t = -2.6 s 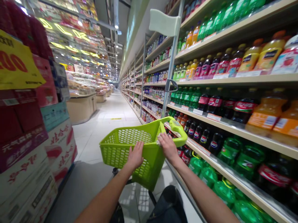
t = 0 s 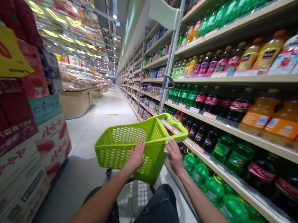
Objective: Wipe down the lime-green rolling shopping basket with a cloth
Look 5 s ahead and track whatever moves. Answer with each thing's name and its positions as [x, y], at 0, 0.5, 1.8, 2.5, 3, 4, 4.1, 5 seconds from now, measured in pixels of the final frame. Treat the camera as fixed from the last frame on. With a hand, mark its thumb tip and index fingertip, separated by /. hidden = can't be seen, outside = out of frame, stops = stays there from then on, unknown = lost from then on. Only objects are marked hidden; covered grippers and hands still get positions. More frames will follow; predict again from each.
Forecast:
lime-green shopping cart: [138, 147] [138, 148] [138, 145] [141, 144] [143, 139] [144, 138] [144, 137] [143, 140]
small white cloth: [168, 146] [164, 151] [143, 144] [145, 140] [141, 142] [102, 145] [112, 145] [116, 143]
left hand: [141, 158]/[145, 142] [141, 158]/[145, 142] [130, 159]/[133, 145] [122, 160]/[124, 145] [142, 145]/[142, 138] [100, 149]/[107, 142] [106, 149]/[113, 142] [108, 149]/[115, 141]
right hand: [171, 150]/[166, 144] [168, 154]/[162, 150] [148, 144]/[144, 142] [147, 143]/[143, 139] [144, 148]/[143, 136] [149, 144]/[147, 139] stops

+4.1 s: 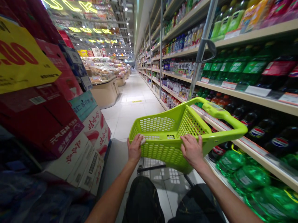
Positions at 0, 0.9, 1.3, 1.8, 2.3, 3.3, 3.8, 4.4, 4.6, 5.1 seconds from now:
lime-green shopping cart: [176, 134] [175, 137] [174, 136] [174, 134] [171, 134] [169, 133] [166, 130] [165, 128] [165, 130] [167, 130]
small white cloth: [142, 140] [145, 138] [152, 138] [156, 137] [168, 136] [171, 134] [187, 130] [185, 127] [196, 128] [184, 131]
left hand: [137, 145]/[142, 137] [138, 144]/[144, 136] [145, 143]/[151, 136] [152, 141]/[157, 134] [163, 142]/[168, 135] [168, 141]/[173, 134] [185, 134]/[191, 128] [183, 131]/[188, 125] [194, 132]/[198, 125] [181, 137]/[186, 130]
right hand: [183, 144]/[180, 137] [182, 144]/[179, 137] [180, 143]/[178, 136] [192, 136]/[190, 131] [192, 139]/[189, 131] [198, 135]/[197, 127] [207, 127]/[204, 121] [207, 125]/[205, 117] [203, 125]/[201, 120] [192, 131]/[190, 126]

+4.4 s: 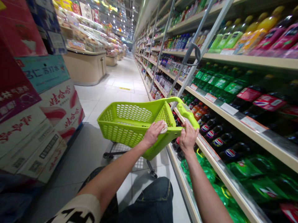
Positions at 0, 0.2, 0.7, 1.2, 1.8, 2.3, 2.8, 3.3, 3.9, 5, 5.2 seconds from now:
lime-green shopping cart: [143, 125] [143, 126] [146, 127] [150, 128] [153, 129] [153, 128] [150, 128] [150, 128] [149, 126] [153, 125] [152, 125]
small white cloth: [163, 128] [173, 130] [161, 131] [139, 130] [110, 125] [109, 126] [120, 129] [129, 134] [143, 142] [176, 131] [171, 139]
left hand: [161, 131]/[167, 125] [170, 133]/[175, 128] [157, 136]/[163, 130] [133, 134]/[140, 129] [108, 130]/[114, 123] [103, 132]/[109, 123] [114, 139]/[121, 131] [124, 142]/[132, 136] [141, 148]/[149, 145] [173, 141]/[179, 138] [173, 147]/[177, 145]
right hand: [183, 130]/[183, 122] [180, 129]/[179, 124] [169, 132]/[168, 127] [150, 135]/[150, 129] [149, 135]/[150, 129] [149, 134]/[150, 128] [150, 134]/[150, 127] [158, 131]/[159, 125] [172, 131]/[172, 125] [188, 130]/[185, 124] [187, 130]/[184, 124]

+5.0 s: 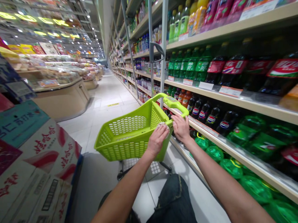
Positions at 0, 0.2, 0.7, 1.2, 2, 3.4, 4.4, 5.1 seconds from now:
small white cloth: [164, 127] [163, 137] [171, 133] [171, 133] [156, 137] [123, 148] [92, 150] [101, 148]
left hand: [164, 138]/[169, 133] [167, 144]/[171, 140] [173, 141]/[176, 138] [172, 143]/[176, 140] [159, 146]/[162, 143] [120, 157]/[126, 151] [90, 160]/[97, 151] [106, 154]/[112, 146]
right hand: [174, 122]/[170, 117] [173, 123]/[169, 118] [176, 122]/[174, 112] [180, 122]/[178, 111] [171, 123]/[168, 118] [138, 142]/[135, 137] [132, 145]/[130, 140] [133, 144]/[131, 140]

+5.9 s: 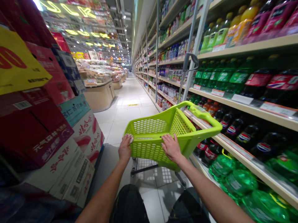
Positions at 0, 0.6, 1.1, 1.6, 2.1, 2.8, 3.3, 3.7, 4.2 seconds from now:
small white cloth: [129, 138] [142, 137] [141, 137] [147, 136] [149, 138] [162, 139] [177, 133] [177, 132] [182, 130]
left hand: [128, 144]/[133, 136] [140, 145]/[146, 138] [139, 147]/[146, 139] [145, 145]/[152, 139] [146, 145]/[150, 137] [144, 149]/[142, 137] [146, 148]/[143, 137] [149, 147]/[146, 137] [150, 147]/[147, 137]
right hand: [162, 143]/[161, 137] [162, 144]/[161, 138] [162, 144]/[161, 138] [162, 144]/[161, 137] [161, 143]/[159, 135] [163, 140]/[161, 135] [179, 137]/[174, 133] [181, 137]/[176, 134] [187, 134]/[182, 131]

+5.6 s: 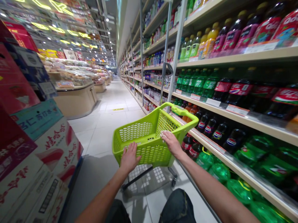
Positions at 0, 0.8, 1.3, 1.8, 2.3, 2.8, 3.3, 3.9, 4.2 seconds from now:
small white cloth: [163, 135] [149, 140] [141, 146] [148, 141] [148, 155] [148, 155] [136, 161] [151, 165] [155, 164]
left hand: [138, 155]/[136, 144] [136, 159]/[133, 147] [131, 157]/[133, 154] [134, 158]/[135, 157] [130, 159]/[137, 150] [128, 157]/[135, 149] [127, 157]/[134, 147] [132, 160]/[140, 152] [140, 162]/[146, 152]
right hand: [168, 138]/[163, 136] [156, 142]/[149, 140] [146, 151]/[138, 147] [150, 148]/[143, 143] [152, 167]/[144, 163] [152, 167]/[145, 163] [137, 169]/[132, 167] [153, 171]/[147, 168] [158, 170]/[152, 167]

